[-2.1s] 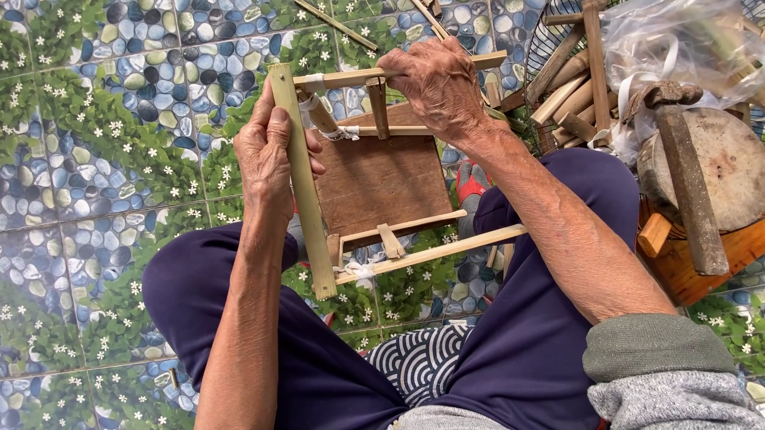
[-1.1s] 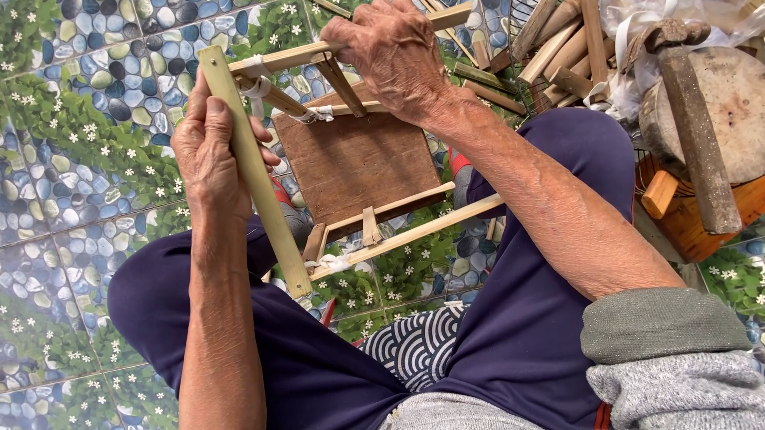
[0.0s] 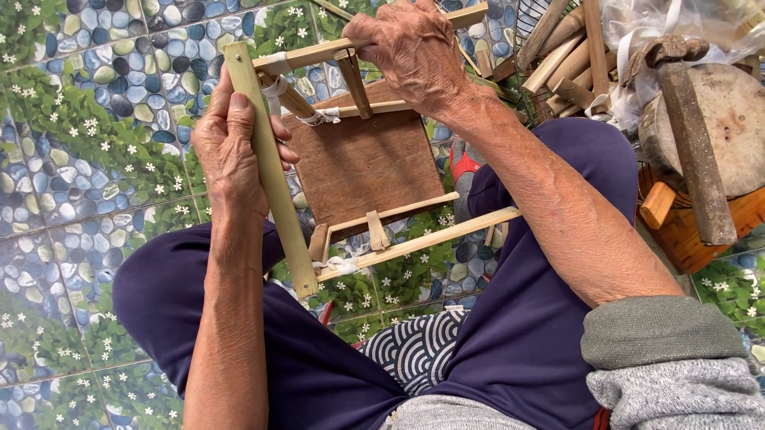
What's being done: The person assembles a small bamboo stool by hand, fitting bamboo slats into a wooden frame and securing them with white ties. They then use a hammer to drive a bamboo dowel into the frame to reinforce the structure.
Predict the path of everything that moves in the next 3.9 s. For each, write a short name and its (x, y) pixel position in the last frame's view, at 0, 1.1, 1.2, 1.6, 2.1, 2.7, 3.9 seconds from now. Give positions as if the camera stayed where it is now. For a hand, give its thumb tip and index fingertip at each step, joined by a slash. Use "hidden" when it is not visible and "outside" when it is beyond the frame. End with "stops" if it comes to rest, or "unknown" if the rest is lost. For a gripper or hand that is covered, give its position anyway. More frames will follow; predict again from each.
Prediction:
small bamboo stool frame with wooden seat: (357, 166) (374, 156) (372, 156) (374, 155) (372, 163) (372, 161) (374, 153)
left hand: (241, 95)/(225, 64) (236, 105)/(223, 86) (232, 107)/(220, 91) (234, 105)/(230, 89) (229, 107)/(216, 77) (231, 111)/(218, 84) (234, 105)/(217, 77)
right hand: (358, 40)/(358, 45) (354, 43)/(351, 38) (351, 43)/(352, 41) (350, 46)/(356, 41) (355, 64)/(349, 63) (354, 57)/(356, 53) (369, 45)/(362, 50)

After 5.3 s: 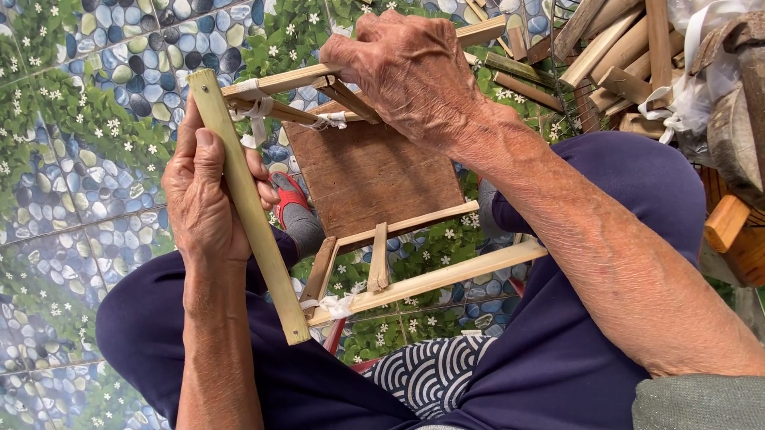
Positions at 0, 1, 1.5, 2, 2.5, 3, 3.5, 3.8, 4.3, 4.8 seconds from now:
small bamboo stool frame with wooden seat: (362, 179) (345, 184) (342, 187) (341, 191) (337, 190) (337, 194) (341, 191) (355, 188) (372, 179) (376, 180)
left hand: (206, 132)/(196, 94) (203, 124)/(201, 82) (205, 127)/(200, 84) (207, 128)/(200, 83) (202, 130)/(201, 88) (203, 130)/(204, 89) (205, 131)/(202, 89) (212, 131)/(203, 94) (225, 131)/(217, 103) (226, 132)/(218, 103)
right hand: (353, 57)/(343, 62) (352, 45)/(336, 53) (346, 55)/(332, 50) (339, 58)/(332, 46) (340, 57)/(331, 45) (342, 59)/(332, 50) (351, 55)/(333, 51) (364, 42)/(351, 58) (360, 67)/(344, 55) (364, 72)/(352, 61)

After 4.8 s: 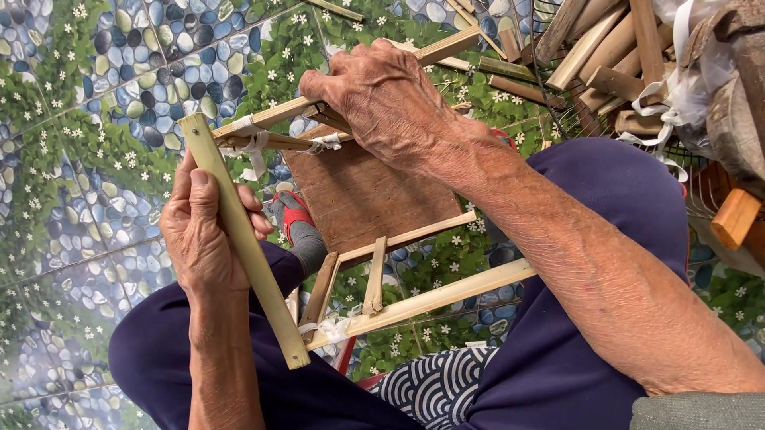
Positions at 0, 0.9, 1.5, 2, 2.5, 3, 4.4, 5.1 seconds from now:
small bamboo stool frame with wooden seat: (355, 204) (355, 203) (354, 214) (356, 223) (328, 230) (323, 229) (303, 252) (302, 250)
claw hammer with wooden handle: (754, 90) (754, 90) (754, 90) (754, 90) outside (398, 24) (249, 133) (259, 121)
left hand: (202, 173)/(198, 143) (201, 173)/(196, 143) (202, 176)/(187, 134) (215, 172)/(222, 146) (205, 179)/(186, 128) (209, 179)/(193, 132) (187, 183)/(184, 127) (196, 186)/(184, 130)
right hand: (333, 101)/(319, 92) (331, 99)/(319, 92) outside outside outside (376, 71)/(362, 30) (228, 174)/(212, 128) (233, 152)/(227, 107)

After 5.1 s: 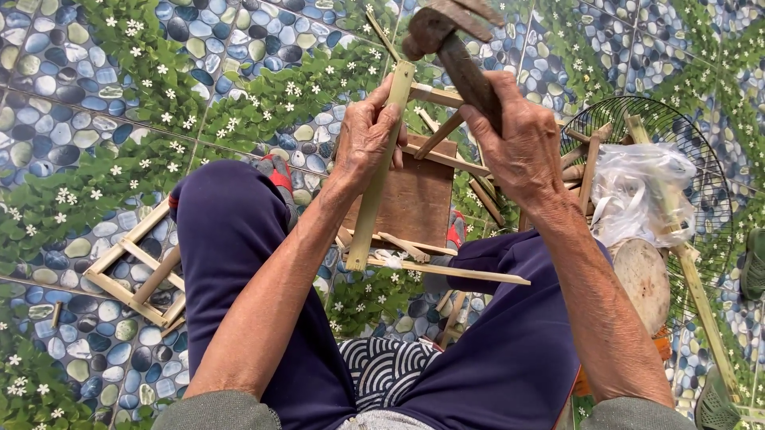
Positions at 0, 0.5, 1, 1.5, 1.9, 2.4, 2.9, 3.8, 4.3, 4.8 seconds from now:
claw hammer with wooden handle: (484, 102) (516, 117) (511, 114) (477, 108) (482, 98) (491, 95) (507, 111) (539, 132) (602, 258) (566, 217)
right hand: (469, 105)/(483, 84) (493, 114)/(504, 100) (488, 121)/(497, 106) (459, 120)/(470, 97) (466, 104)/(478, 87) (475, 96)/(487, 85) (489, 91)/(496, 85) (520, 110)/(516, 110) (598, 219)/(585, 210) (536, 189)/(534, 191)

